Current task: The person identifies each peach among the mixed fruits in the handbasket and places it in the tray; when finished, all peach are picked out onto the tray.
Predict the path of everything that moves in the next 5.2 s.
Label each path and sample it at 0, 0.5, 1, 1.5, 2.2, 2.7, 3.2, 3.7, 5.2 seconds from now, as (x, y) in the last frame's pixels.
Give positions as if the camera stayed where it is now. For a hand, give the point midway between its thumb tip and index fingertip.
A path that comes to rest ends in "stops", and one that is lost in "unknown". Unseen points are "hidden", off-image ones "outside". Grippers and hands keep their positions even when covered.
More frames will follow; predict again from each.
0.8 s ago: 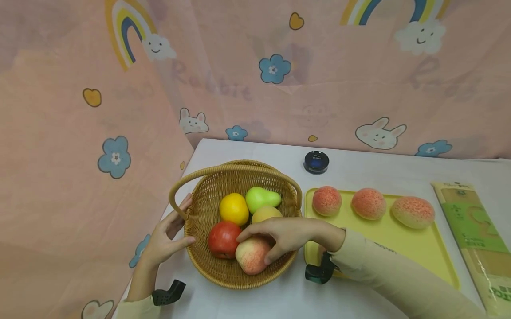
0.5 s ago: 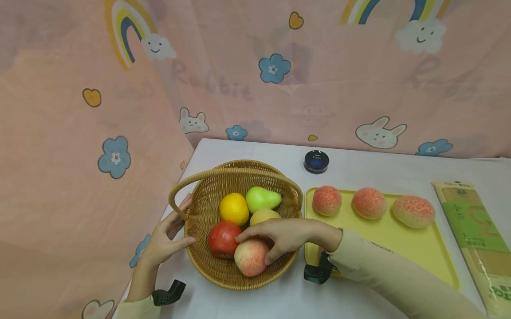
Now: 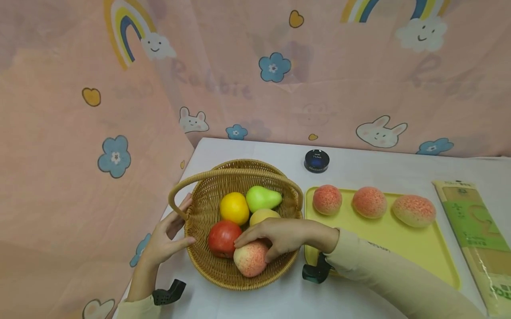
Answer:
pink speckled peach: (251, 258) (250, 260) (248, 249) (257, 241) (287, 235) (342, 237) (377, 242) (381, 250) (377, 258)
right hand: (258, 251) (256, 259) (252, 247) (260, 235) (292, 229) (345, 229) (375, 232) (379, 238) (364, 231)

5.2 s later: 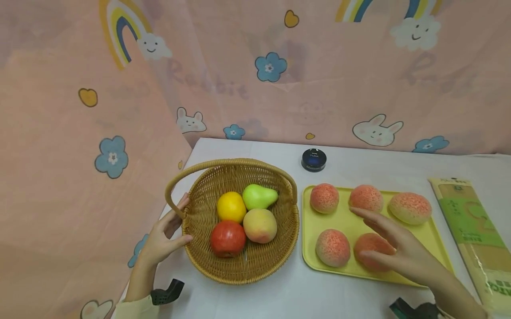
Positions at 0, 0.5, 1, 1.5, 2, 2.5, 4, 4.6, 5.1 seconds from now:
yellow peach with red blush: (260, 226) (260, 226) (260, 226) (260, 226) (259, 225) (260, 227) (259, 235) (344, 229) (427, 245)
right hand: (360, 229) (292, 221) (262, 228) (264, 227) (261, 227) (260, 228) (266, 231) (356, 225) (439, 239)

